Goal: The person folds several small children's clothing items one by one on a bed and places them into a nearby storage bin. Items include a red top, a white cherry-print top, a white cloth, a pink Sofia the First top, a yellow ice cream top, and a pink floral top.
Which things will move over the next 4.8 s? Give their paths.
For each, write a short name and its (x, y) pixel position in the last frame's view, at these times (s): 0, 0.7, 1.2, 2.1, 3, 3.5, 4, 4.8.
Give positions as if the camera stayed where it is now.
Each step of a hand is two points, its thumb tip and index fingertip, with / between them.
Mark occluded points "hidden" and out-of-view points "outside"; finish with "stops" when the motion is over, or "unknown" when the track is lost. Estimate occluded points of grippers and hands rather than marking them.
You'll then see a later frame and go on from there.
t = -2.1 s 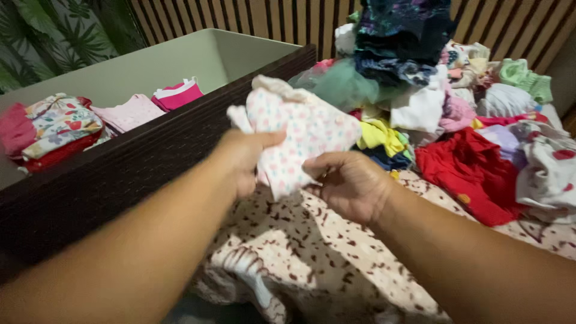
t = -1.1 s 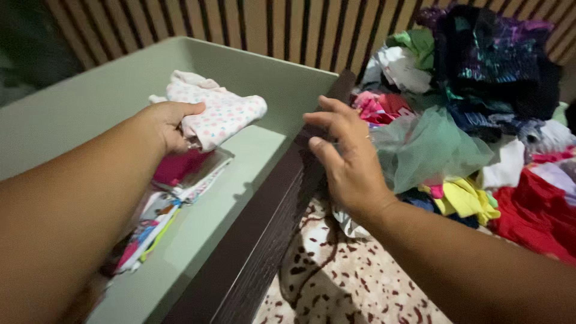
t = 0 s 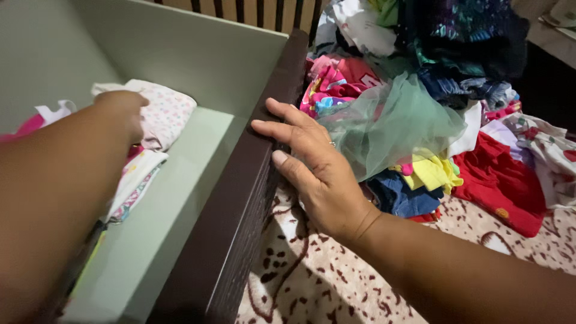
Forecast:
white polka-dot garment: (158, 112) hidden hidden hidden (295, 189) (295, 189) (295, 189) hidden
red Peppa Pig top: (500, 182) (500, 182) (500, 182) (517, 269) outside (521, 269) (526, 263) outside
left hand: (132, 104)/(120, 102) (416, 131)/(399, 145) (458, 203)/(462, 212) (522, 312)/outside outside (494, 276)/(456, 238) (435, 258)/(409, 211) outside
right hand: (280, 160)/(257, 129) (433, 176)/(428, 155) outside (533, 276)/(542, 278) outside outside outside outside

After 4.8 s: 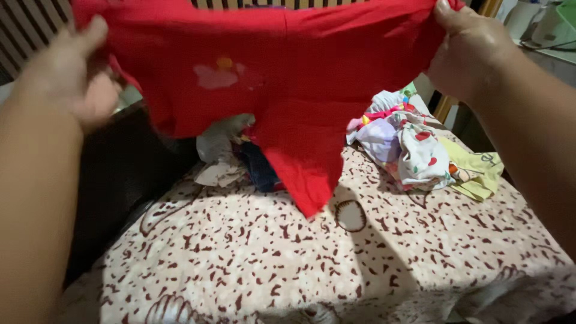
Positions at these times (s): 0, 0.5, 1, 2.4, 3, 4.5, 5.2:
red Peppa Pig top: (279, 81) (288, 215) (288, 233) (292, 235) (286, 238) (292, 238) (297, 234)
left hand: (93, 24)/(104, 14) (188, 227)/(192, 231) (174, 217)/(175, 227) (175, 204)/(177, 213) (188, 238)/(183, 230) (226, 233)/(196, 217) (181, 236)/(152, 254)
right hand: outside (384, 205)/(374, 212) (390, 185)/(395, 192) (373, 157)/(375, 165) (338, 191)/(349, 187) (329, 212)/(340, 186) (319, 223)/(319, 177)

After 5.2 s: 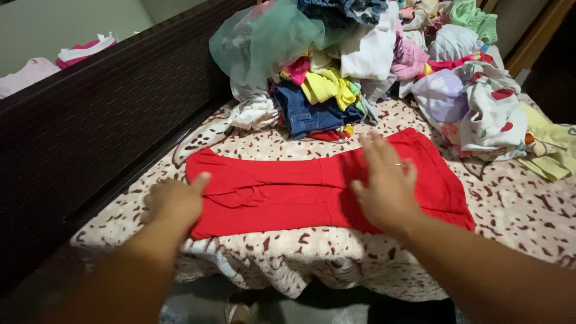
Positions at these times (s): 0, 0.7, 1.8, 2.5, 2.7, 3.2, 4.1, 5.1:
red Peppa Pig top: (324, 193) (382, 182) (403, 192) (339, 185) (333, 181) (337, 186) (341, 183) (329, 184)
left hand: (206, 178)/(176, 193) (320, 145)/(317, 146) (346, 152)/(342, 159) (288, 166)/(285, 162) (287, 155)/(294, 140) (327, 194)/(307, 160) (285, 158)/(277, 144) (290, 178)/(281, 175)
right hand: (356, 186)/(364, 135) (308, 179)/(317, 137) (371, 195)/(359, 162) (419, 170)/(417, 152) (382, 169)/(371, 145) (360, 192)/(366, 158) (379, 127)/(384, 118) (346, 163)/(342, 161)

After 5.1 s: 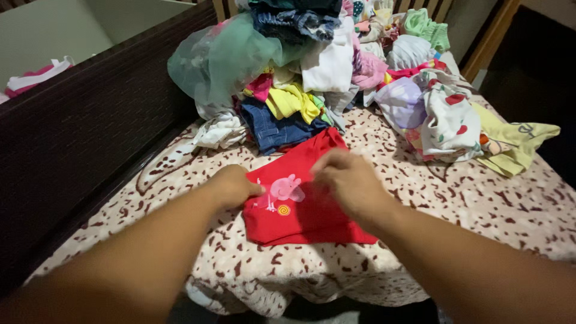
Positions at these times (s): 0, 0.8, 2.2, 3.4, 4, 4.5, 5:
red Peppa Pig top: (301, 196) (233, 163) outside outside hidden hidden hidden
white cherry-print top: (449, 121) (449, 121) (449, 121) (449, 121) (449, 121) (442, 126) (318, 192)
left hand: (263, 193)/(254, 191) (165, 151)/(212, 165) outside (18, 48)/(2, 53) (389, 135)/(383, 139) (392, 127)/(392, 128) (268, 198)/(259, 193)
right hand: (314, 174)/(311, 172) (245, 154)/(233, 148) outside outside (410, 140)/(404, 128) (471, 174)/(466, 162) (397, 173)/(400, 165)

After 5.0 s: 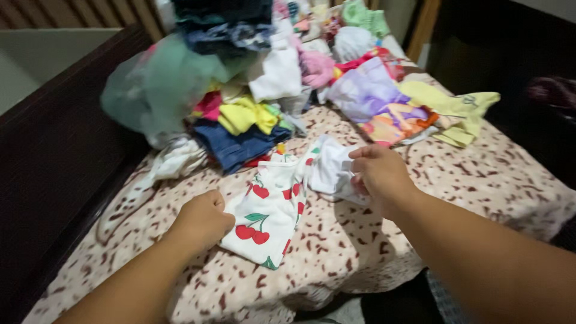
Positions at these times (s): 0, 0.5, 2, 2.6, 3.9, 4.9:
white cherry-print top: (265, 212) (253, 219) (195, 235) (153, 273) (233, 233) (220, 242)
plain white cloth: (335, 171) (338, 168) (366, 146) stops
left hand: (227, 221)/(217, 218) (233, 190)/(229, 191) (185, 177)/(201, 160) outside/(98, 154) (147, 275)/(151, 279) (180, 232)/(170, 204)
right hand: (348, 167)/(350, 158) (368, 132)/(365, 136) (284, 224)/(293, 199) (335, 73)/(291, 102) (359, 205)/(349, 199) (283, 220)/(287, 185)

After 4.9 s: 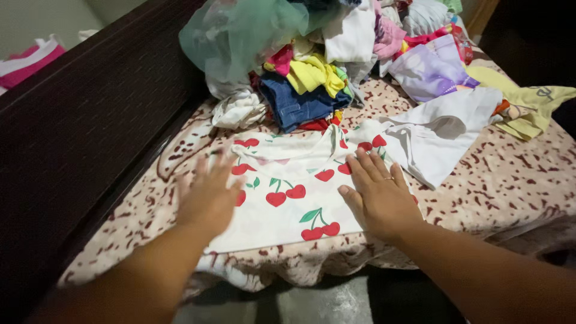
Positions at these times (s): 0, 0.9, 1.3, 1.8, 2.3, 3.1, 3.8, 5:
white cherry-print top: (301, 193) (301, 206) (300, 201) (303, 198) (307, 184) (302, 199) (309, 190) (308, 187)
left hand: (242, 180)/(234, 152) (247, 147)/(251, 145) (248, 149)/(253, 152) (245, 149)/(254, 150) (285, 190)/(285, 171) (229, 146)/(223, 148) (258, 133)/(242, 122) (242, 162)/(234, 135)
right hand: (343, 190)/(352, 158) (364, 160)/(360, 151) (351, 147)/(351, 151) (357, 136)/(360, 125) (301, 179)/(290, 164) (354, 145)/(355, 150) (354, 127)/(368, 113) (382, 195)/(425, 195)

